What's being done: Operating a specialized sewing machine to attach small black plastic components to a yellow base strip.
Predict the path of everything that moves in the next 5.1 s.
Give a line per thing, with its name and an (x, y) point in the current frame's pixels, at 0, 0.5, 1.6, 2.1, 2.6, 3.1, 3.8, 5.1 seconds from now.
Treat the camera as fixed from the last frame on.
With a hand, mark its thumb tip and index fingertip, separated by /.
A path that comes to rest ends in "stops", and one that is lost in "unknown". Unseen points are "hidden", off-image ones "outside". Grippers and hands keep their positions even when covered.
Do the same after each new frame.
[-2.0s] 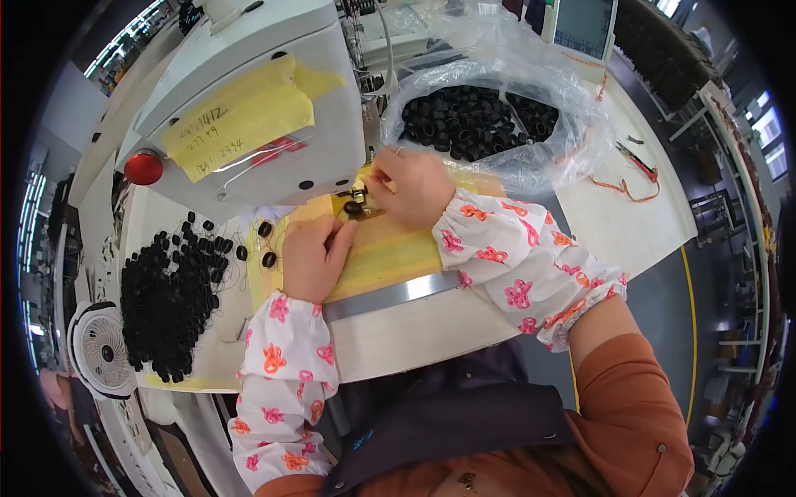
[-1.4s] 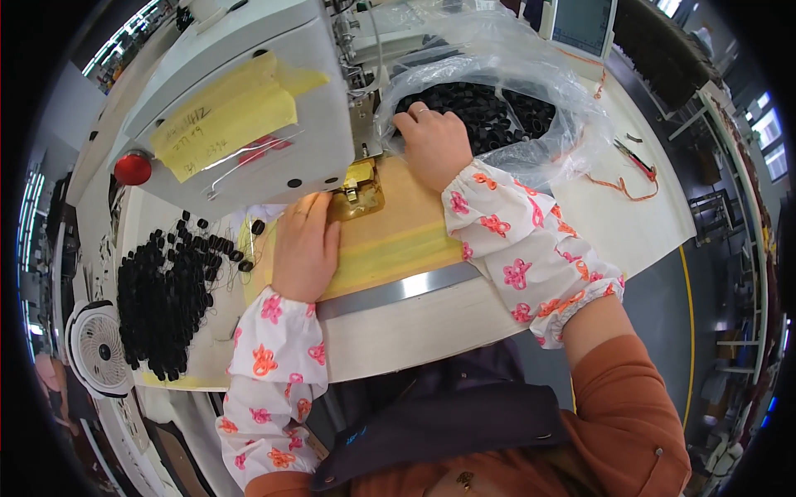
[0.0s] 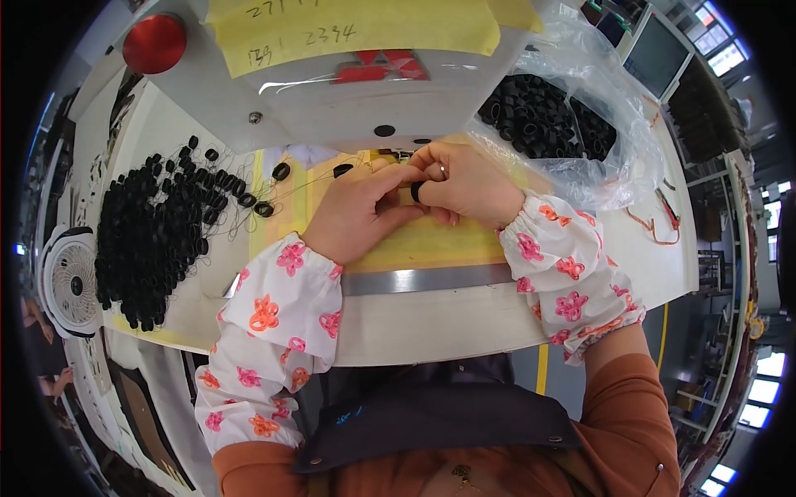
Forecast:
small black loop: (418, 191) (401, 184) (407, 164) (405, 159) (409, 157) (404, 158) (409, 157) hidden
left hand: (414, 213)/(416, 181) (409, 193)/(407, 172) (400, 174)/(390, 164) (395, 165)/(386, 161) (396, 161)/(385, 158) (390, 162)/(374, 162) (399, 164)/(386, 163) (397, 183)/(395, 165)
right hand: (420, 193)/(413, 183) (415, 184)/(417, 175) (420, 174)/(424, 165) (423, 160)/(425, 156) (424, 158)/(429, 153) (422, 159)/(431, 155) (424, 158)/(436, 155) (411, 176)/(423, 173)

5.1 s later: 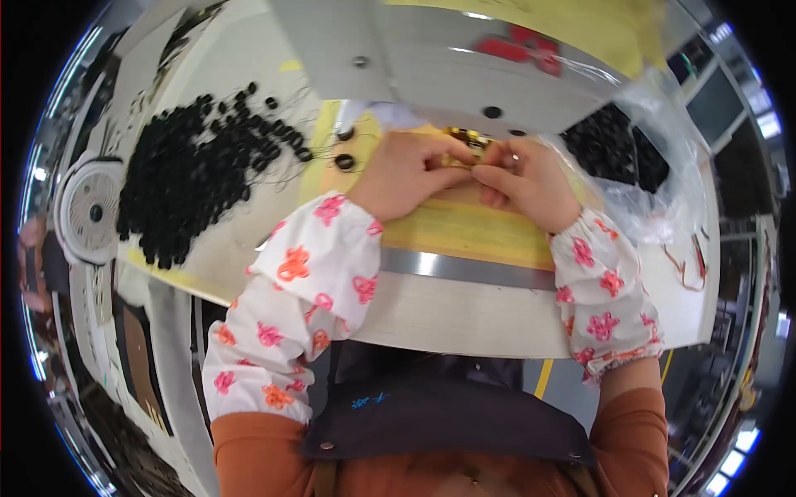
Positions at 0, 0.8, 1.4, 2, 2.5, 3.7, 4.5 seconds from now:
small black loop: hidden (420, 210) (446, 194) (471, 181) (468, 179) (479, 156) (477, 158)
left hand: (461, 175)/(462, 156) (454, 165)/(448, 163) (437, 179)/(443, 173) (445, 189)/(447, 179) (447, 185)/(445, 179) (470, 157)/(433, 177) (463, 157)/(442, 163)
right hand: (477, 170)/(488, 171) (441, 214)/(461, 197) (465, 198)/(470, 187) (480, 186)/(474, 175) (471, 183)/(472, 167) (491, 163)/(498, 161) (490, 162)/(500, 159)

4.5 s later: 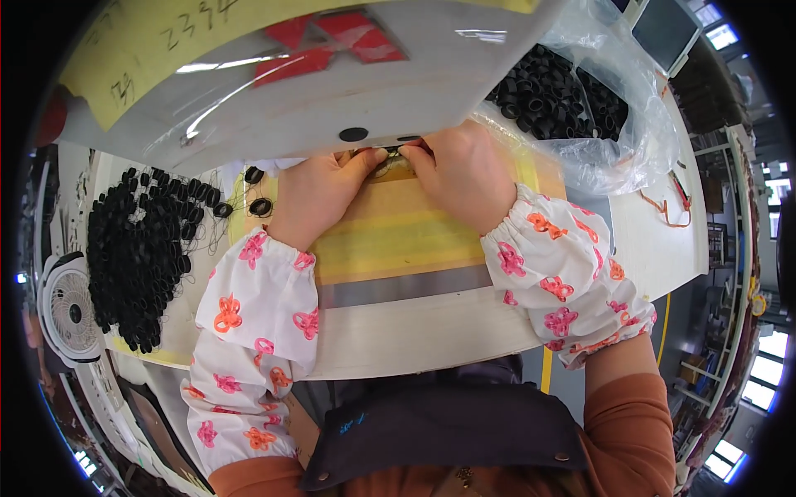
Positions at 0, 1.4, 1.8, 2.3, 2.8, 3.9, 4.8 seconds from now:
small black loop: (392, 152) (287, 188) (247, 197) stops
small black loop: hidden hidden hidden hidden (407, 151) hidden (391, 148)
left hand: (379, 153)/(361, 165) (263, 176)/(251, 197) (355, 174)/(351, 144) (368, 155)/(353, 154) (376, 167)/(372, 151) (399, 191)/(385, 179) (381, 163)/(370, 155)
right hand: (412, 149)/(422, 142) (460, 94)/(469, 87) (497, 77)/(487, 66) (503, 75)/(503, 69) (419, 152)/(416, 144) (405, 191)/(404, 181) (411, 154)/(418, 147)

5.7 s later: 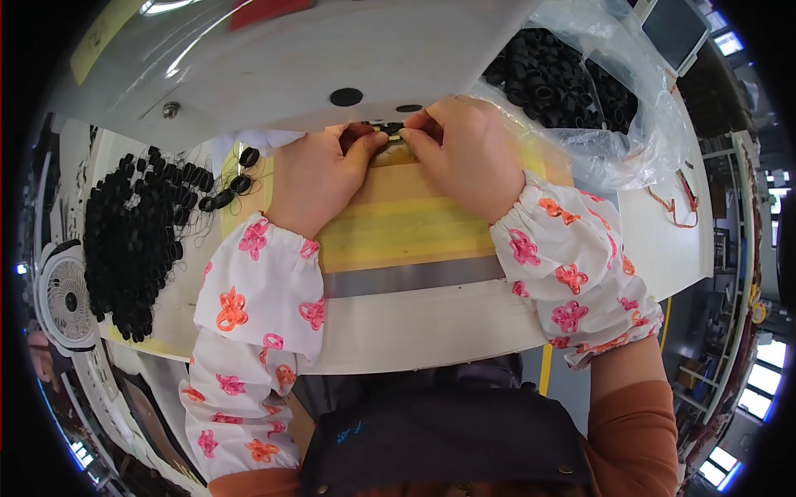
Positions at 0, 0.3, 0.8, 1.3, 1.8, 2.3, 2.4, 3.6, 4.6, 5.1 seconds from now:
small black loop: (392, 129) (387, 129) (399, 124) (436, 154) (374, 281) (390, 151) (387, 150) (395, 132) (397, 129) (404, 124)
left hand: (376, 135)/(363, 136) (376, 133)/(359, 138) (381, 131)/(361, 139) (391, 208)/(401, 196) (380, 179)/(387, 177) (382, 166)/(384, 140) (382, 165)/(382, 140) (377, 138)/(371, 145) (380, 136)/(367, 145) (386, 127)/(371, 134)
right hand: (410, 129)/(416, 122) (418, 131)/(428, 127) (412, 129)/(424, 123) (382, 163)/(400, 139) (370, 278)/(366, 262) (398, 162)/(409, 150) (397, 161)/(403, 152) (417, 136)/(424, 129) (419, 133)/(429, 130) (418, 126)/(428, 122)

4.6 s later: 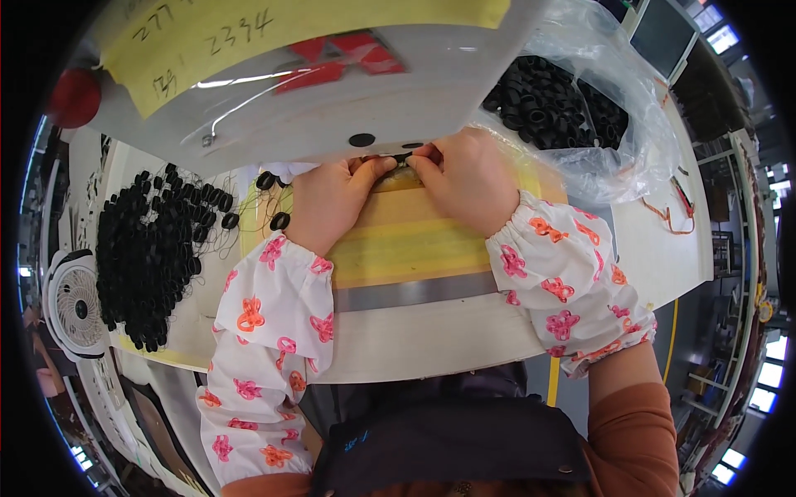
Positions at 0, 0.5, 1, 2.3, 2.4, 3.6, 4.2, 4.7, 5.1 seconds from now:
small black loop: (280, 221) (280, 221) (244, 211) (242, 226) stops
small black loop: (400, 159) (408, 155) (261, 258) (285, 202) stops
small black loop: hidden hidden hidden hidden hidden (409, 176) (402, 172) (396, 169) (392, 166)
left hand: (385, 162)/(374, 170) (391, 154)/(377, 160) (282, 189)/(277, 204) (369, 167)/(359, 164) (370, 167)/(359, 163) (379, 176)/(376, 174) (403, 201)/(391, 190) (393, 199)/(385, 195) (390, 177)/(380, 164)
right hand: (421, 159)/(431, 156) (420, 153)/(429, 149) (484, 89)/(482, 62) (506, 56)/(512, 54) (508, 59)/(513, 58) (418, 188)/(403, 155) (406, 213)/(382, 178) (409, 204)/(404, 192) (408, 174)/(410, 161)

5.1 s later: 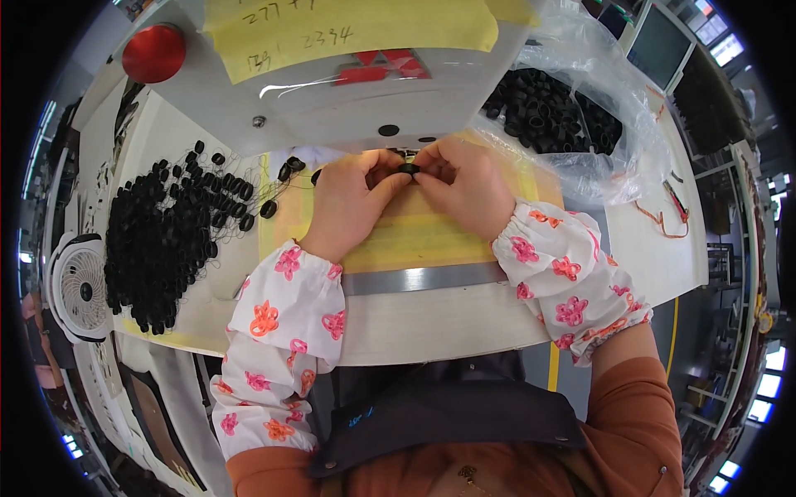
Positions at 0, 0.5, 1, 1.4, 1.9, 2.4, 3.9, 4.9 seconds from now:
small black loop: (408, 169) (411, 162) (415, 158) (407, 159) (414, 151) (417, 157) (413, 167) (414, 168)
left hand: (406, 178)/(397, 167) (406, 166)/(396, 166) (403, 162)/(387, 165) (400, 165)/(378, 170) (404, 158)/(380, 164) (400, 192)/(407, 181) (404, 174)/(394, 170) (404, 168)/(391, 164)
right hand: (422, 177)/(424, 165) (427, 164)/(430, 157) (429, 160)/(434, 155) (430, 162)/(439, 158) (429, 155)/(436, 151) (421, 166)/(436, 160) (429, 167)/(437, 163) (430, 164)/(440, 160)

